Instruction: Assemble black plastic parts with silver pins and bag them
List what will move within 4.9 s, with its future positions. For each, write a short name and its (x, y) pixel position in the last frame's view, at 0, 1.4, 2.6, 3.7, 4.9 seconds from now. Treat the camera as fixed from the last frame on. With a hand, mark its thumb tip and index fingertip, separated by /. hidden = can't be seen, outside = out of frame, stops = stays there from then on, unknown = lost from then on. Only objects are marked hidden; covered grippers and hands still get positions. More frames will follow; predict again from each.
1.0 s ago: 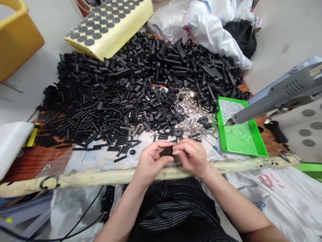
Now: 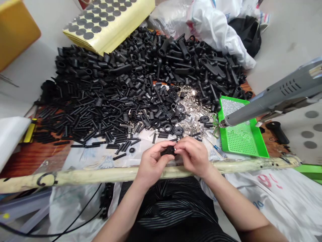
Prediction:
left hand: (172, 156)/(174, 145) (171, 152)/(170, 146) (170, 155)/(170, 153) (171, 155)/(170, 153) (174, 157)/(169, 139)
right hand: (178, 148)/(175, 153) (176, 151)/(169, 143) (175, 154)/(170, 146) (175, 155)/(170, 148) (176, 146)/(171, 150)

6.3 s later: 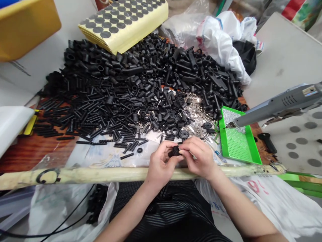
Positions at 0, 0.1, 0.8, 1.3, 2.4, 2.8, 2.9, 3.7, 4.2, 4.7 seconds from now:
black flanged plastic part: (175, 151) (175, 151) (175, 150) (175, 148) (177, 151) (179, 152) (178, 151) (175, 153) (183, 147) (185, 148)
left hand: (181, 156)/(178, 148) (181, 156)/(178, 148) (181, 154)/(179, 147) (180, 154)/(179, 146) (183, 157)/(182, 149) (185, 159)/(182, 148) (184, 158)/(182, 148) (182, 157)/(180, 150) (185, 157)/(182, 145) (186, 155)/(183, 151)
right hand: (184, 150)/(180, 153) (184, 150)/(179, 154) (184, 147)/(182, 151) (183, 148)/(181, 151) (187, 151)/(184, 155) (187, 150)/(184, 152) (187, 149)/(183, 151) (185, 149)/(184, 154) (190, 145)/(189, 149) (191, 144)/(190, 149)

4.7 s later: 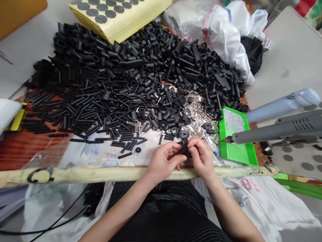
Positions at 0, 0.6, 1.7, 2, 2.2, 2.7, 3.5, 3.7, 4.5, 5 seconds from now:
left hand: (186, 157)/(183, 153) (183, 156)/(181, 150) (178, 158)/(179, 159) (180, 156)/(177, 152) (180, 157)/(176, 155) (182, 152)/(176, 156) (183, 154)/(177, 153) (182, 156)/(177, 153) (181, 147)/(179, 150) (187, 153)/(182, 153)
right hand: (191, 146)/(190, 151) (187, 151)/(183, 143) (180, 156)/(180, 151) (189, 158)/(184, 143) (186, 161)/(180, 149) (187, 162)/(182, 146) (186, 155)/(180, 142) (182, 159)/(181, 148) (184, 155)/(181, 144) (188, 157)/(186, 145)

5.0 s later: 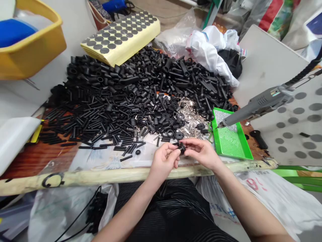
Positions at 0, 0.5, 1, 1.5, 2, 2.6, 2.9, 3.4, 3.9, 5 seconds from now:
black flanged plastic part: (181, 148) (180, 150) (178, 148) (179, 146) (180, 145) (179, 142) (176, 143) (176, 142) (173, 146) (183, 141)
left hand: (181, 150)/(177, 151) (179, 151)/(174, 152) (176, 148)/(174, 150) (178, 145)/(175, 149) (180, 147)/(176, 147) (178, 147)/(174, 147) (177, 147)/(173, 147) (176, 146)/(173, 147) (179, 151)/(173, 138) (62, 144)/(58, 143)
right hand: (182, 153)/(180, 143) (178, 155)/(176, 147) (179, 157)/(175, 142) (184, 143)/(181, 143) (183, 141)/(183, 143) (182, 142)/(178, 137) (177, 147)/(175, 140) (179, 143)/(179, 140) (179, 142)/(176, 145) (190, 136)/(187, 137)

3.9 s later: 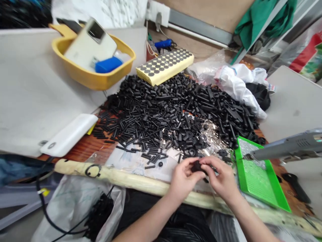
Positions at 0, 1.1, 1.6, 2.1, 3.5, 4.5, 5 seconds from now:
black flanged plastic part: (197, 166) (207, 163) (205, 160) (202, 158) (186, 172) stops
small black plastic piece: hidden hidden hidden hidden (164, 157) (166, 156) (170, 145)
flat white device: (69, 135) (69, 135) (69, 135) (76, 131) (72, 134) stops
left hand: (202, 173)/(197, 158) (117, 142)/(112, 140) (76, 147)/(72, 146) (74, 138)/(68, 133) (163, 159)/(164, 157) (167, 158)/(166, 151) (170, 147)/(173, 144)
right hand: (204, 163)/(200, 165) (215, 160)/(211, 161) unknown

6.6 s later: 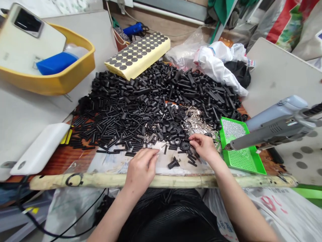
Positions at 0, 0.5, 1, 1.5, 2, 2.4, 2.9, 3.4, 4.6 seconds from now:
small black plastic piece: hidden hidden (148, 152) hidden hidden hidden hidden (121, 120) (160, 156)
left hand: (156, 155)/(161, 154) (155, 158)/(160, 157) (144, 156)/(148, 153) (125, 163)/(129, 158) (127, 164)/(132, 159) (127, 164)/(133, 158) (119, 155)/(124, 152) (128, 122)/(128, 120) (159, 158)/(160, 151)
right hand: (192, 142)/(189, 140) (189, 147)/(186, 144) (179, 148)/(176, 147) (158, 142)/(152, 142) (148, 140)/(145, 142) (139, 142)/(137, 143) (146, 139)/(145, 141) (165, 139)/(163, 139) (170, 155)/(162, 155)

